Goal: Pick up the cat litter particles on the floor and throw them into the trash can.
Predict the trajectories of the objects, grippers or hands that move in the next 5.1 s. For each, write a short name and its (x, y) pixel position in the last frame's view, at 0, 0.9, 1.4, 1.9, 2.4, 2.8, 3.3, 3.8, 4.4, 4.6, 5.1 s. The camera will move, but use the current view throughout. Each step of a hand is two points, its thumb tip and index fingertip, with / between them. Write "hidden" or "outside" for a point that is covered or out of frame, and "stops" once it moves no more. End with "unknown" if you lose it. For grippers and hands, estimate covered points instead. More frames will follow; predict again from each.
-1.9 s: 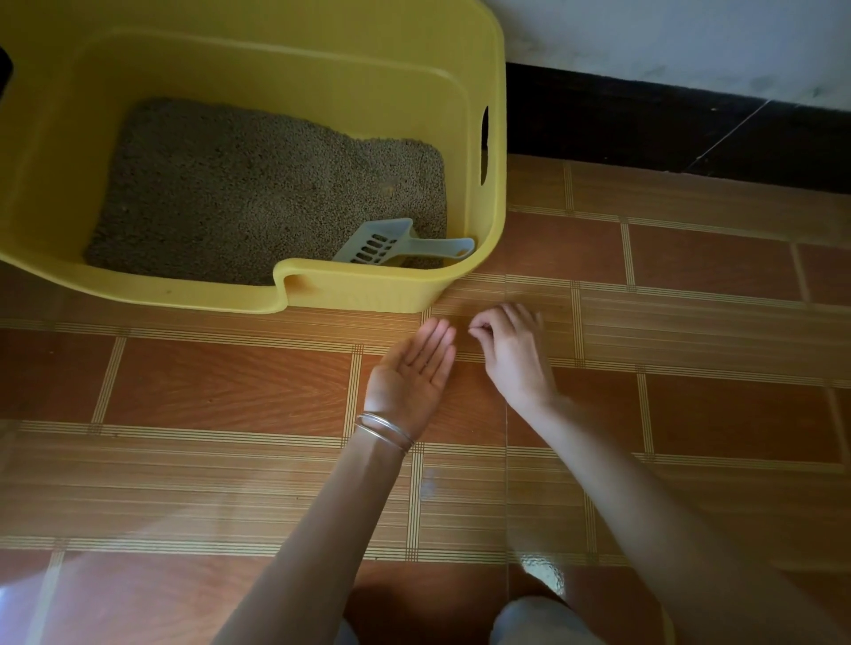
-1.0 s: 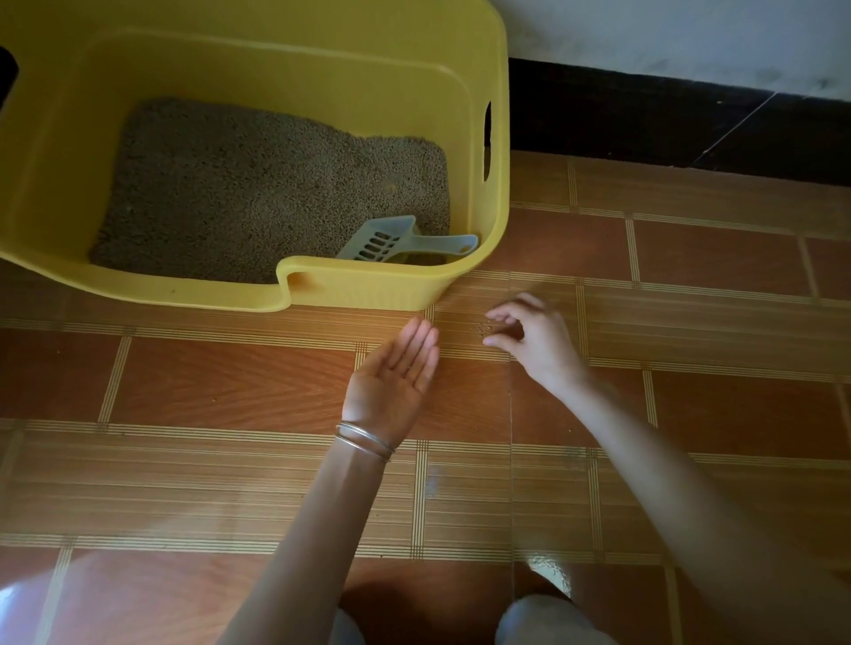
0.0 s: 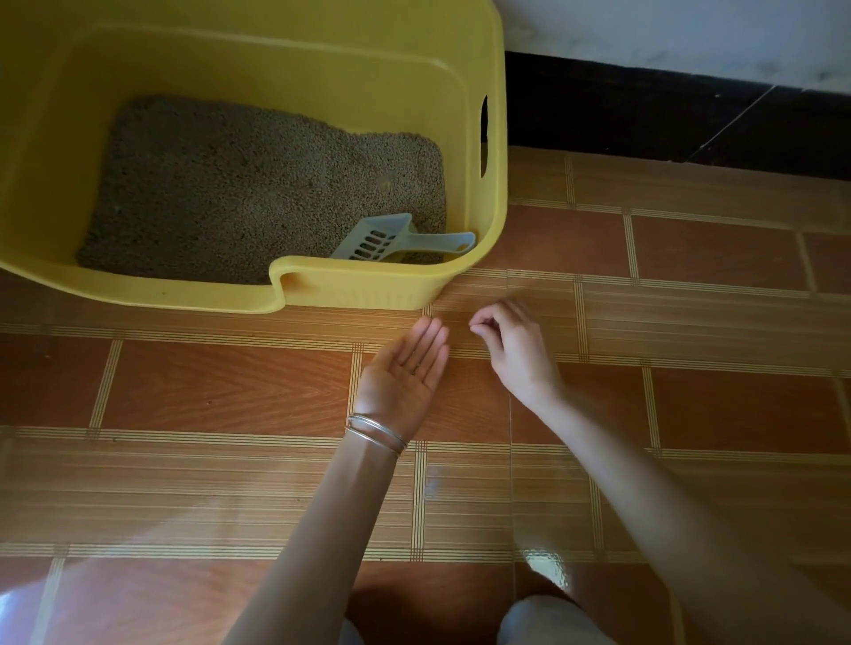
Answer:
bunch of small grey cat litter particles: (469, 327) (409, 366) (428, 372) (414, 371) (415, 374) (417, 371) (423, 367) (411, 367) (418, 364) (405, 364) (416, 373)
left hand: (409, 339)/(439, 323) (410, 336)/(437, 318) (425, 341)/(455, 327) (410, 341)/(439, 325) (411, 344)/(439, 326) (412, 343)/(441, 327) (419, 337)/(445, 322) (408, 338)/(434, 322) (417, 334)/(444, 319) (403, 336)/(429, 318) (412, 343)/(440, 328)
right hand: (476, 323)/(477, 325) (484, 335)/(490, 322) (460, 332)/(465, 328) (468, 337)/(475, 322) (473, 330)/(481, 326) (473, 326)/(482, 328) (450, 323)/(452, 315) (455, 334)/(459, 330) (484, 311)/(485, 303) (484, 339)/(486, 323) (485, 335)/(489, 337)

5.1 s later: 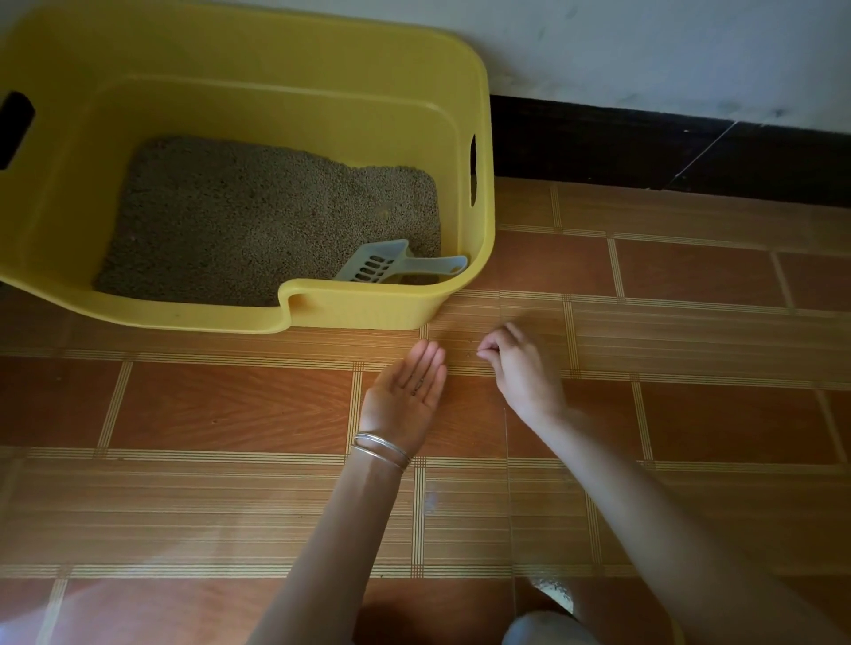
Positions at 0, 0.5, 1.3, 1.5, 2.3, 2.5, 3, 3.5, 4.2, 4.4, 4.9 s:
right hand: (480, 353)/(484, 355) (470, 354)/(475, 351) (472, 350)/(470, 344) (470, 363)/(471, 349) (456, 356)/(455, 357) (442, 356)/(438, 347) (469, 345)/(470, 343) (435, 363)/(433, 362) (469, 357)/(472, 344) (469, 348)/(470, 349) (448, 355)/(444, 351)

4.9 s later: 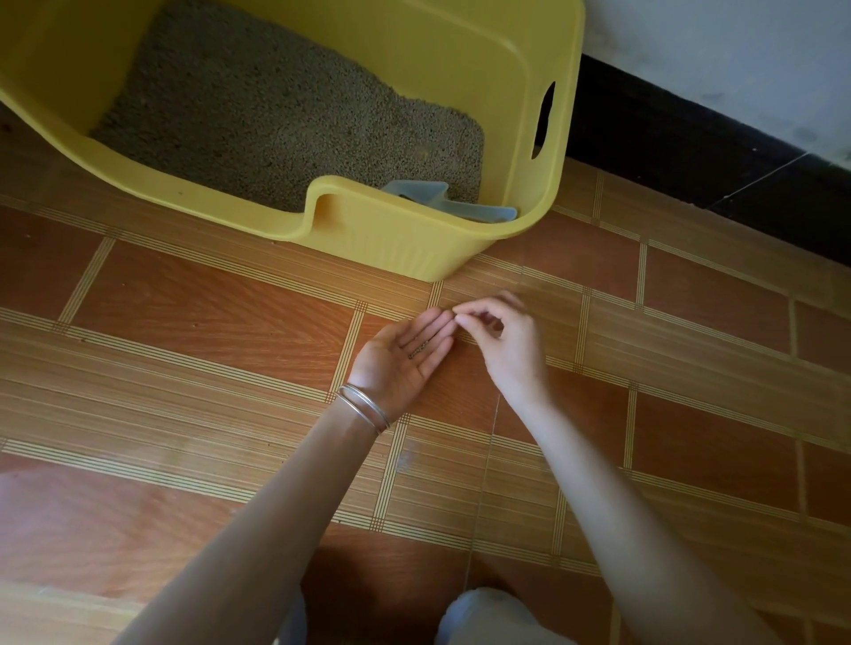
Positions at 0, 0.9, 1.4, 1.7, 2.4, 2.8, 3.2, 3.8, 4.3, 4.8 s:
bunch of small grey cat litter particles: (420, 348) (422, 347) (423, 345) (424, 347) (423, 347) (423, 347) (423, 347) (442, 357) (553, 292) (652, 85)
left hand: (414, 322)/(446, 315) (413, 322)/(446, 315) (416, 324)/(449, 316) (418, 323)/(452, 316) (417, 325)/(448, 317) (417, 325)/(450, 317) (416, 324)/(449, 316) (439, 331)/(475, 326) (554, 251)/(613, 254) (661, 21)/(748, 22)
right hand: (459, 316)/(456, 311) (457, 328)/(455, 321) (495, 305)/(500, 297) (496, 302)/(494, 303) (496, 335)/(497, 327) (483, 326)/(486, 323) (473, 323)/(474, 327) (485, 347)/(487, 346) (649, 337)/(662, 292) (740, 207)/(754, 149)

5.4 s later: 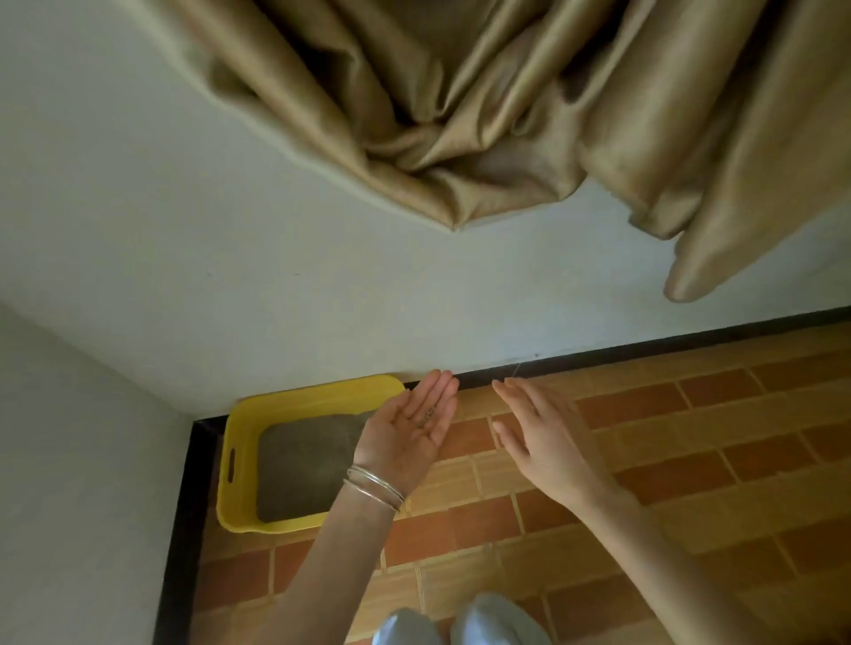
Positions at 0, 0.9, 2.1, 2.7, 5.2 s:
bunch of small grey cat litter particles: (428, 415) hidden hidden outside outside

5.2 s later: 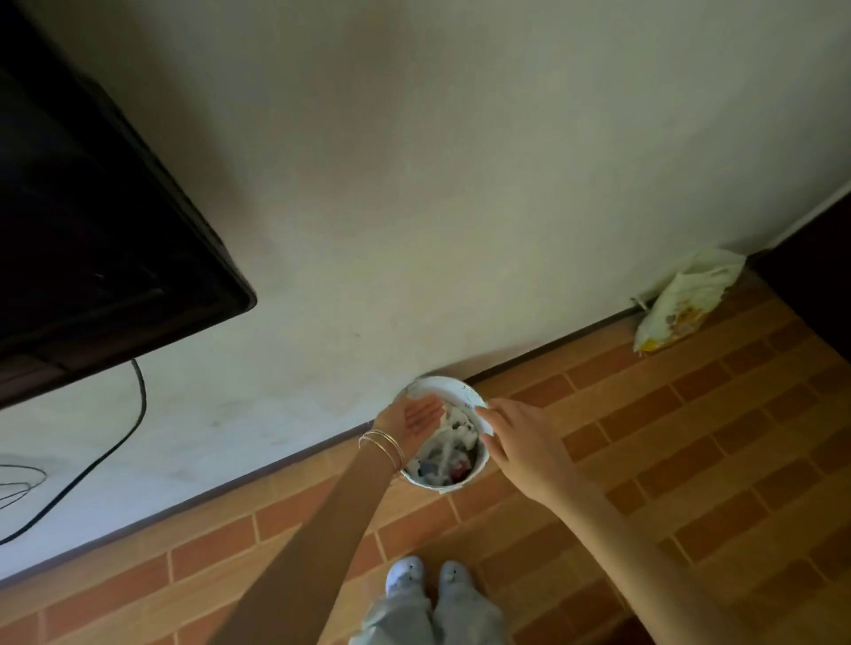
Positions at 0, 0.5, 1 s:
right hand: (481, 434)/(477, 416) (469, 426)/(466, 409) (473, 414)/(471, 394)

